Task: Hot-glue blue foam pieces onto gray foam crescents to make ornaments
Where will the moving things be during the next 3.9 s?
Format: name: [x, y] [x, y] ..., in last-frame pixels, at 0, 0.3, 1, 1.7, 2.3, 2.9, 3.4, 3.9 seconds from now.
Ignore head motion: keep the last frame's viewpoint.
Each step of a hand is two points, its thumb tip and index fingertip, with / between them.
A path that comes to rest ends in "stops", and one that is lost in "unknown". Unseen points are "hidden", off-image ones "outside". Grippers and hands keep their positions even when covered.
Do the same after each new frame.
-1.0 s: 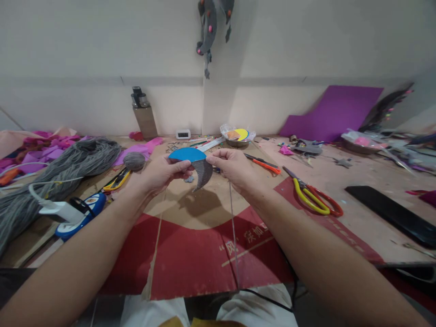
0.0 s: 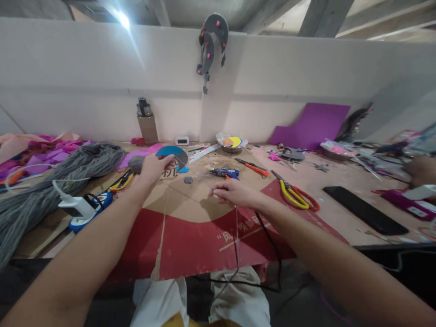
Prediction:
blue crescent partly wrapped in gray yarn: [176, 153] [181, 155] [180, 159] [184, 159] stops
blue hot glue gun: [227, 174] [227, 174] [217, 152] [211, 159] [212, 159] [210, 160] [212, 159] [214, 157]
gray yarn strand: [236, 227] [202, 228] [202, 222] stops
left hand: [176, 156]/[173, 161] [179, 157]/[177, 160] [180, 161]/[177, 165] [187, 161]/[184, 164] stops
right hand: [212, 192]/[210, 199] [237, 175]/[240, 183] [215, 166]/[213, 160] [211, 173]/[208, 165] [211, 173]/[208, 163] [210, 174]/[207, 164] [212, 172]/[209, 163] [213, 171]/[210, 162]

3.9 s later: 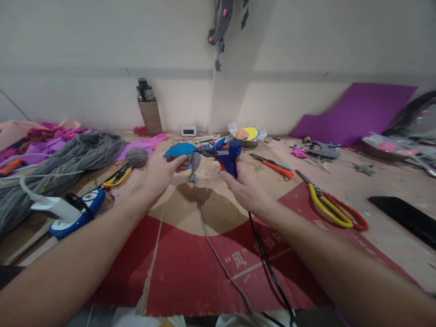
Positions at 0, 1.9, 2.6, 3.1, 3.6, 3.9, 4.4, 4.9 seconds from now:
blue crescent partly wrapped in gray yarn: [187, 151] [188, 147] [190, 149] [202, 155] [202, 155] [203, 154] [205, 152] [202, 155]
blue hot glue gun: [225, 152] [254, 172] stops
gray yarn strand: [206, 234] [207, 236] [235, 236] [247, 235] [246, 236] [245, 236] [242, 235] [240, 235]
left hand: [189, 155]/[187, 156] [187, 152]/[185, 155] [189, 154]/[188, 155] [199, 159]/[197, 163] [200, 160]/[199, 160] [200, 160]/[199, 160] [197, 151]/[199, 161] [204, 161]/[200, 167]
right hand: [222, 170]/[219, 157] [255, 155]/[263, 160] [210, 157]/[211, 158] [222, 153]/[224, 161] [221, 152]/[220, 160] [219, 151]/[220, 160] [220, 149]/[226, 160] [215, 154]/[219, 162]

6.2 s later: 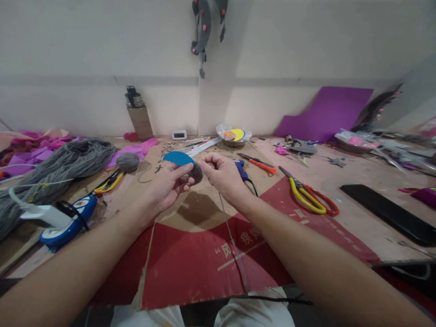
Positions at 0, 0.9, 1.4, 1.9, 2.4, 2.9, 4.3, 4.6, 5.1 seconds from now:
blue crescent partly wrapped in gray yarn: [187, 162] [165, 148] [166, 150] [171, 153] [171, 153] [172, 154] [165, 152] stops
blue hot glue gun: [240, 168] [240, 168] [232, 148] [227, 141] [222, 150] [219, 154] [224, 153] stops
gray yarn strand: [228, 229] [195, 230] [212, 230] [206, 223] stops
left hand: [194, 165]/[191, 169] [178, 154]/[178, 155] [176, 154]/[177, 156] [180, 157]/[180, 161] [181, 157]/[181, 160] [182, 157]/[181, 162] [178, 157]/[178, 160] [176, 157]/[177, 158] [176, 154]/[175, 157]
right hand: [197, 161]/[202, 168] [245, 161]/[249, 168] [231, 163]/[232, 159] [223, 167]/[222, 156] [222, 172]/[218, 161] [220, 174]/[216, 162] [222, 173]/[218, 161] stops

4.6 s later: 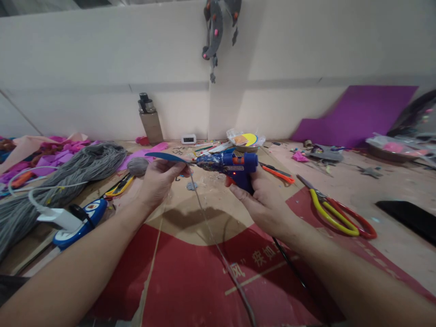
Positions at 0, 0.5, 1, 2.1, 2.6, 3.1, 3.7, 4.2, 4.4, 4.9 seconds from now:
blue crescent partly wrapped in gray yarn: [173, 158] [172, 156] [178, 157] [184, 159] [185, 159] [186, 159] [190, 159] [194, 156] [195, 154] [197, 160]
blue hot glue gun: [235, 163] [235, 163] [241, 178] [250, 187] stops
gray yarn strand: [214, 238] [214, 238] [219, 243] [236, 248] [235, 249] [235, 248] [236, 246] [235, 246] [233, 246] [230, 247]
left hand: [184, 163]/[185, 164] [184, 161]/[183, 164] [192, 164]/[191, 167] [193, 167]/[190, 170] [193, 167]/[192, 169] [194, 167]/[192, 170] [196, 167]/[194, 168] [201, 172]/[203, 170] [203, 174]/[202, 168] [202, 173]/[197, 171]
right hand: [233, 184]/[229, 171] [234, 184]/[230, 170] [243, 176]/[254, 179] [202, 162]/[202, 169] [200, 164]/[201, 169] [199, 167]/[199, 170] [200, 168]/[199, 169] stops

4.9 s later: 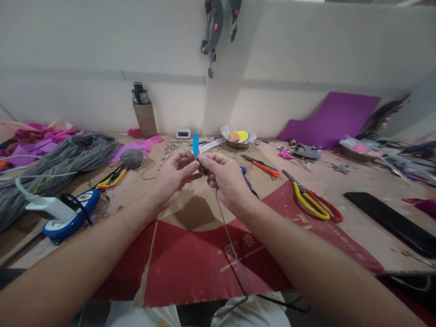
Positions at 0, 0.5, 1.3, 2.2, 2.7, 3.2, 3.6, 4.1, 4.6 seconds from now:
gray yarn strand: [226, 229] [229, 227] [231, 232] [232, 233] [235, 234] [232, 232] [231, 229] [230, 227] [229, 226]
left hand: [202, 163]/[195, 161] [199, 161]/[191, 157] [199, 160]/[193, 159] [195, 160]/[191, 159] [198, 162]/[195, 161] [193, 161]/[189, 158] [191, 159]/[188, 156] [192, 160]/[190, 157] [189, 157]/[192, 156]
right hand: [200, 157]/[200, 161] [200, 159]/[198, 162] [202, 161]/[199, 162] [199, 164]/[197, 164] [204, 159]/[205, 162] [203, 157]/[208, 160] [202, 154]/[204, 158] [204, 153]/[207, 162] [205, 151]/[212, 161]

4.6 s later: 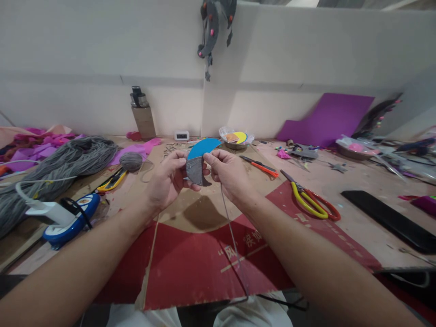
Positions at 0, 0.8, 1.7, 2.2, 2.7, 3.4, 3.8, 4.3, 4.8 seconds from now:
blue crescent partly wrapped in gray yarn: [197, 156] [199, 153] [185, 149] [185, 146] [178, 148] [184, 157] [183, 157] [183, 155] [183, 153]
blue hot glue gun: [242, 177] [242, 177] [242, 177] [232, 174] [226, 170] [213, 161] [211, 162] [213, 161] [215, 161]
gray yarn strand: [229, 227] [230, 226] [230, 228] [215, 227] [207, 223] [212, 229] stops
left hand: [188, 160]/[191, 158] [191, 156]/[192, 158] [176, 148]/[177, 151] [175, 148]/[176, 150] [170, 150]/[171, 152] [183, 156]/[183, 162] [183, 155]/[182, 161] [180, 155]/[180, 159] [178, 154]/[177, 157]
right hand: [204, 153]/[211, 163] [205, 152]/[213, 163] [200, 166]/[199, 176] [234, 185]/[240, 186] unknown

